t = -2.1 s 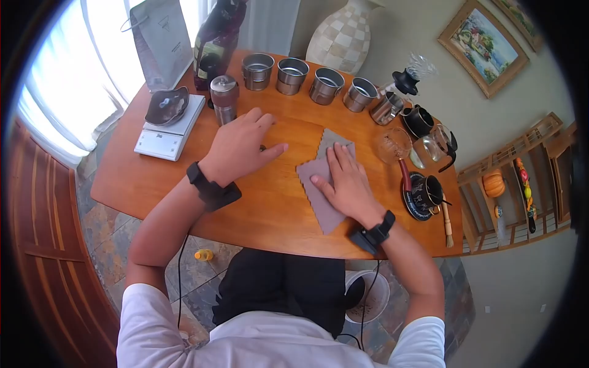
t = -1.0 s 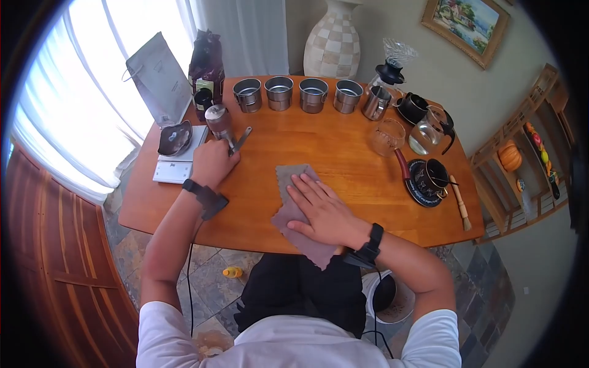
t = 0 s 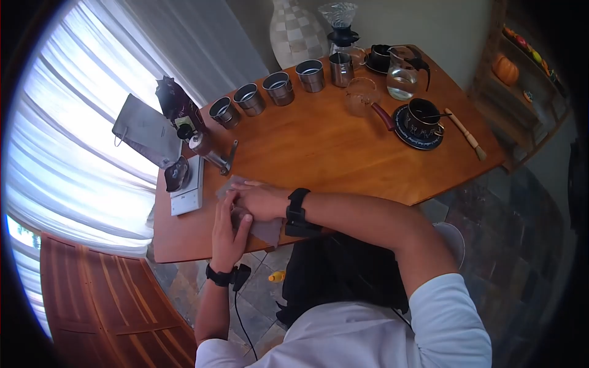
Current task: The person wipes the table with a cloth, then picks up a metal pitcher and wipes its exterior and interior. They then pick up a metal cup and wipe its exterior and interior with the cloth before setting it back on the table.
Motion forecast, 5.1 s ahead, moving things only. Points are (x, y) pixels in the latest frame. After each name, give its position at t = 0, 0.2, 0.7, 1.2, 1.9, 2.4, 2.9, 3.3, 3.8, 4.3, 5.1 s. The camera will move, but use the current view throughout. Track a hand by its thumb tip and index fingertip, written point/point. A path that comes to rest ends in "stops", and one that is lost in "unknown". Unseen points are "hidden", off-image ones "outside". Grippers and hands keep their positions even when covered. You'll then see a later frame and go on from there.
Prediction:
grey-mauve cleaning cloth: (253, 212) (250, 211) (301, 196) (323, 206) (247, 207) (257, 217) (266, 216) (267, 217) (278, 184) (290, 154) (299, 141)
manual coffee grinder: (208, 150) (208, 150) (208, 150) (208, 150) (208, 150) (208, 150) (205, 146) (201, 148) stops
left hand: (250, 216)/(238, 192) (247, 235)/(233, 213) (225, 238)/(215, 224) (222, 236)/(215, 223) (223, 237)/(215, 223) (205, 186)/(187, 171) (218, 148)/(195, 131) (214, 150)/(189, 134) (210, 150)/(181, 138) (209, 147)/(182, 135) (208, 152)/(180, 142)
right hand: (244, 213)/(230, 199) (242, 218)/(230, 204) (294, 206)/(284, 180) (321, 223)/(316, 193) (238, 216)/(231, 193) (256, 230)/(239, 211) (266, 231)/(249, 212) (265, 232)/(250, 214) unknown

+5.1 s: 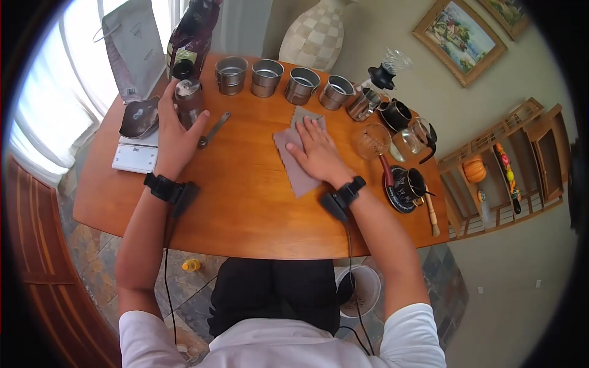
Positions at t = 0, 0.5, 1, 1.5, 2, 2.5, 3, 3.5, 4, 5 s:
grey-mauve cleaning cloth: (300, 152) (248, 180) (358, 109) (376, 118) (371, 119) (370, 117) (374, 140) (308, 190) (315, 138) (300, 139)
steel milk pitcher: (363, 104) (363, 104) (363, 104) (363, 104) (356, 107) (357, 105) (336, 101) (265, 152) (259, 134) (275, 153)
left hand: (203, 113)/(176, 80) (202, 114)/(169, 81) (201, 110)/(164, 79) (199, 111)/(164, 80) (201, 114)/(170, 81) (201, 114)/(170, 80) (224, 123)/(202, 82) (279, 152)/(280, 130) (252, 109)/(275, 117) (280, 138)/(283, 127)
right hand: (287, 151)/(297, 124) (239, 182)/(241, 153) (358, 76)/(353, 83) (364, 103)/(368, 100) (359, 102)/(364, 99) (360, 98)/(366, 96) (353, 100)/(358, 102) (289, 148)/(291, 151) (337, 116)/(324, 117) (317, 134)/(302, 117)

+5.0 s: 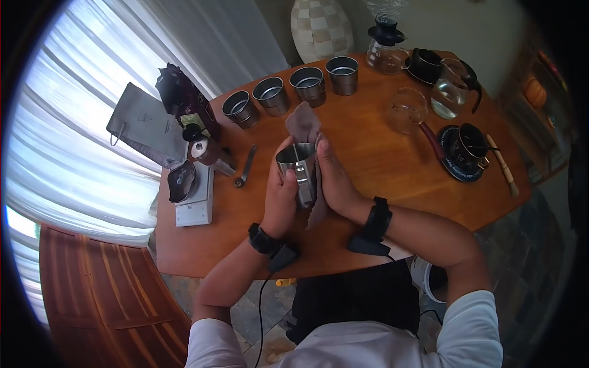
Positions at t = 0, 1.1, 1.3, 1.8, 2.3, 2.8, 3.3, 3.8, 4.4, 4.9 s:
grey-mauve cleaning cloth: (311, 152) (307, 179) (307, 184) (322, 168) (298, 161) (302, 150) (266, 152) (322, 158) (311, 165) (302, 183)
steel milk pitcher: (298, 172) (288, 169) (294, 170) (308, 155) (282, 169) (286, 170) (286, 164) (286, 159) (278, 165) (269, 154)
left hand: (285, 162)/(295, 143) (257, 152)/(278, 144) (264, 153)/(286, 154) (296, 163)/(258, 136) (275, 160)/(272, 141) (290, 170)/(291, 145) (278, 162)/(291, 149) (282, 154)/(282, 139) (272, 151)/(281, 147) (291, 164)/(264, 139)
right hand: (320, 143)/(309, 126) (292, 176)/(311, 140) (292, 175)/(304, 144) (335, 127)/(316, 134) (296, 188)/(297, 148) (301, 172)/(296, 149) (287, 184)/(280, 140) (331, 119)/(309, 126) (308, 152)/(299, 137) (314, 148)/(294, 157)

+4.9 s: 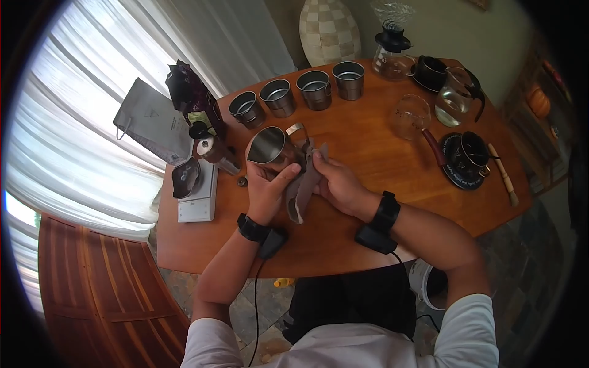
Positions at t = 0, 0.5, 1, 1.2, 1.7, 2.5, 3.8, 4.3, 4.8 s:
grey-mauve cleaning cloth: (305, 184) (320, 197) (324, 134) (312, 159) (340, 170) (354, 152) (337, 159) (332, 169) (314, 201)
steel milk pitcher: (273, 155) (295, 164) (297, 166) (289, 174) (292, 187) (298, 176) (278, 162) (280, 165) (248, 151)
left hand: (294, 166)/(270, 139) (310, 182)/(290, 144) (316, 183)/(294, 142) (311, 187)/(293, 146) (317, 204)/(304, 159) (310, 183)/(305, 162) (292, 166)/(281, 148) (270, 152)/(297, 159) (228, 152)/(267, 142)
right hand: (318, 150)/(298, 159) (336, 134)/(301, 148) (354, 110)/(326, 117) (335, 132)/(313, 158) (322, 164)/(317, 155) (331, 146)/(325, 141) (315, 164)/(311, 142) (327, 162)/(316, 150) (313, 165)/(302, 142)

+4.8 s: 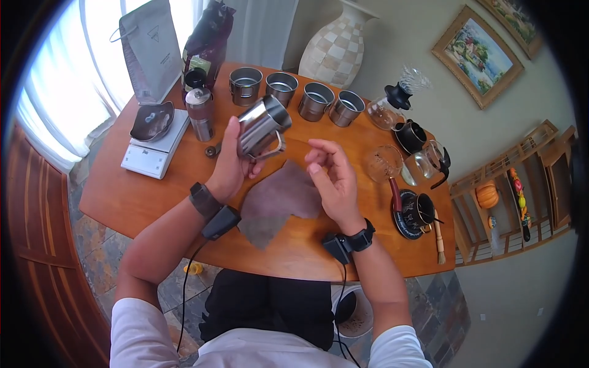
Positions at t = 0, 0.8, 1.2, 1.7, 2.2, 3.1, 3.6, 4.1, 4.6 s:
grey-mauve cleaning cloth: (279, 201) (279, 201) (279, 201) (279, 201) (279, 201) (279, 201) (267, 209) (318, 142) (282, 167)
steel milk pitcher: (262, 125) (374, 125) (370, 129) (375, 119) stops
stepped steel cup: (346, 109) (346, 109) (346, 109) (346, 109) (346, 109) (286, 138) (255, 134) (267, 145) (271, 140)
left hand: (228, 115)/(265, 126) (276, 149)/(271, 127) (280, 157)/(275, 132) (282, 162)/(277, 135) (282, 162)/(277, 134) (283, 161)/(271, 125) (253, 125)/(263, 129) (261, 131)/(280, 139) (277, 153)/(274, 134)
right hand: (310, 168)/(310, 142) (366, 140)/(353, 148) (369, 136)/(357, 142) (370, 120)/(359, 124) (362, 121)/(372, 122) (300, 141)/(300, 140) (280, 204)/(283, 192) (338, 147)/(334, 148) (288, 173)/(310, 142)

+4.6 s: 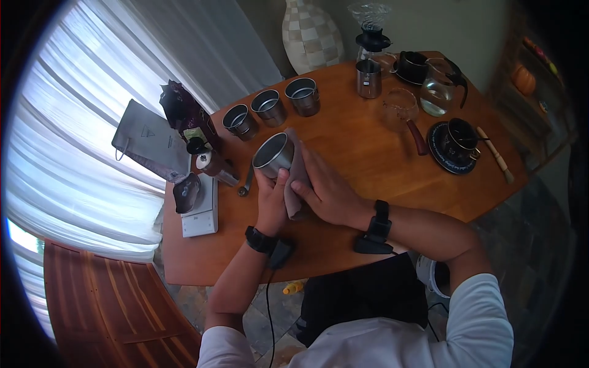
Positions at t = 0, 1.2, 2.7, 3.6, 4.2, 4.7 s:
grey-mauve cleaning cloth: (295, 175) (316, 169) (307, 173) (303, 178) (304, 173) (305, 170)
stepped steel cup: (275, 158) (300, 161) (292, 164) (287, 166) (292, 161) (296, 158)
left hand: (280, 168)/(275, 152) (295, 175)/(295, 153) (275, 171)/(297, 160) (281, 183)/(294, 157) (289, 172)/(288, 157) (296, 173)/(295, 160)
right hand: (294, 181)/(303, 142) (319, 140)/(307, 139) (318, 149)/(299, 139) (310, 174)/(299, 136) (305, 169)/(307, 134) (309, 159)/(310, 133)

